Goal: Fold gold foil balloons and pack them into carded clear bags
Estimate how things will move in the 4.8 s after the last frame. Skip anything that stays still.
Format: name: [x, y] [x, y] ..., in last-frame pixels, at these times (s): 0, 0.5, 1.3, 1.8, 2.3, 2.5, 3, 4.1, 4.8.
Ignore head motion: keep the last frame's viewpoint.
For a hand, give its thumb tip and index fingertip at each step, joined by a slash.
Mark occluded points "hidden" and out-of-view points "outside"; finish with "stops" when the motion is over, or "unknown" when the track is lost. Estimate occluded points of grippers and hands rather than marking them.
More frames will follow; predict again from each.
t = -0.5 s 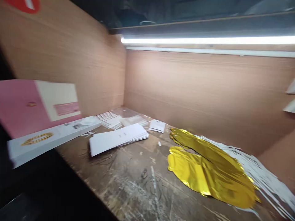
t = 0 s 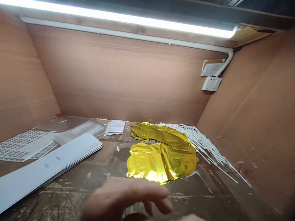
gold foil balloon: [168, 153] [168, 153] [166, 156] [163, 145] [161, 145] [160, 144] [156, 136] [137, 146] [144, 129]

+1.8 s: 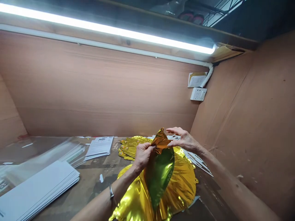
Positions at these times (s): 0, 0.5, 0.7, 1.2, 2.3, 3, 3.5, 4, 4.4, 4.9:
gold foil balloon: [157, 169] [154, 172] [153, 172] [146, 168] [121, 191] [132, 155] [134, 204] [132, 214] [135, 220] outside
left hand: [156, 146]/[157, 149] [152, 151]/[149, 161] [149, 152]/[148, 158] [139, 141]/[141, 147] outside/[121, 194] [86, 163]/[93, 164] [80, 171]/[87, 166] [101, 173]/[107, 169] outside outside
right hand: [168, 144]/[166, 130] [161, 141]/[164, 143] [159, 137]/[162, 137] [156, 122]/[158, 116] [125, 112]/[135, 112] [166, 154]/[163, 160] outside outside outside [127, 213]/[124, 220]

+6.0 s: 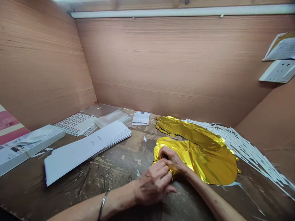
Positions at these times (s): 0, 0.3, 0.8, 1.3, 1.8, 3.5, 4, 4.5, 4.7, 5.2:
gold foil balloon: [165, 167] [168, 174] [166, 162] [165, 161] [166, 155] hidden hidden [160, 158] [169, 148] [159, 170]
white folding packaging card: [88, 149] [88, 149] [88, 149] [88, 149] [88, 149] [88, 149] [93, 144] [110, 138] [143, 164] [142, 159]
left hand: [178, 195]/[175, 182] [170, 199]/[173, 180] [168, 193]/[170, 166] [157, 164]/[162, 157] [161, 154]/[161, 150] [99, 160]/[95, 141] [93, 162]/[93, 151] [94, 153]/[98, 153] [124, 167]/[131, 160] [122, 145]/[125, 139]
right hand: [161, 159]/[161, 159] [159, 157]/[160, 155] [173, 183]/[163, 171] [174, 166]/[169, 164] [177, 159]/[173, 157] unknown

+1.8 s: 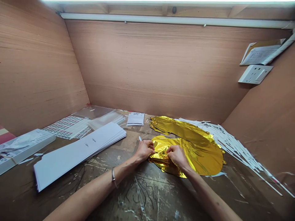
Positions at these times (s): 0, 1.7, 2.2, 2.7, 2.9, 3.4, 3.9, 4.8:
gold foil balloon: [160, 152] hidden hidden [154, 155] [162, 145] [153, 167] hidden hidden
white folding packaging card: [81, 152] [81, 152] [82, 147] [99, 141] [135, 164] [135, 158] [154, 165] [151, 162]
left hand: [155, 152]/[155, 148] [93, 162]/[89, 143] [87, 165]/[86, 154] [89, 155]/[93, 154] [120, 167]/[126, 160] [117, 145]/[120, 139] [158, 179]/[158, 158] [148, 155]/[144, 151]

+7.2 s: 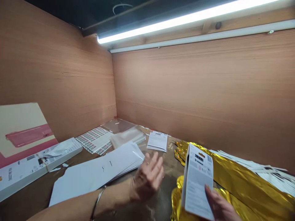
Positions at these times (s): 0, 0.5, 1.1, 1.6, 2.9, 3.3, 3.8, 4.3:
white folding packaging card: [199, 181] [199, 183] [209, 168] outside outside [175, 208] [177, 201] [172, 188]
clear plastic bag: [143, 157] [163, 205] [170, 218] [163, 201] [169, 197] [181, 180] [185, 166] [172, 195]
left hand: [161, 174]/[166, 169] [162, 186]/[153, 166] outside [166, 193]/[165, 197] [165, 198]/[161, 196] [165, 192]/[167, 188] [167, 189]/[172, 185] [162, 186]/[166, 182]
right hand: [205, 185]/[196, 186] [206, 190]/[203, 186] [220, 177]/[215, 167] outside outside [193, 201]/[187, 191] [195, 204]/[191, 187] [182, 197]/[177, 190]

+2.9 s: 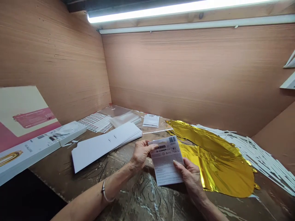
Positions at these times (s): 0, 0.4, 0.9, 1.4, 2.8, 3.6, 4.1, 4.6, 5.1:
white folding packaging card: [167, 160] [164, 148] [166, 144] [162, 143] [163, 139] [162, 138] [166, 136] [161, 141] [156, 146]
clear plastic bag: [160, 144] [168, 134] [171, 125] [162, 146] [164, 141] [163, 140] [167, 139] [163, 144] [157, 150]
white straw: hidden hidden hidden hidden hidden hidden [198, 150] [177, 148] hidden
left hand: [158, 144]/[155, 145] [158, 140]/[160, 139] [160, 138]/[162, 136] [156, 142]/[159, 140] [163, 146]/[156, 138] [162, 147]/[162, 147] [168, 145]/[168, 145] [168, 154]/[167, 154] [165, 149]/[162, 140]
right hand: [176, 162]/[173, 161] [175, 143]/[172, 140] [176, 144]/[174, 137] [169, 145]/[166, 144] [234, 149]/[238, 146] unknown

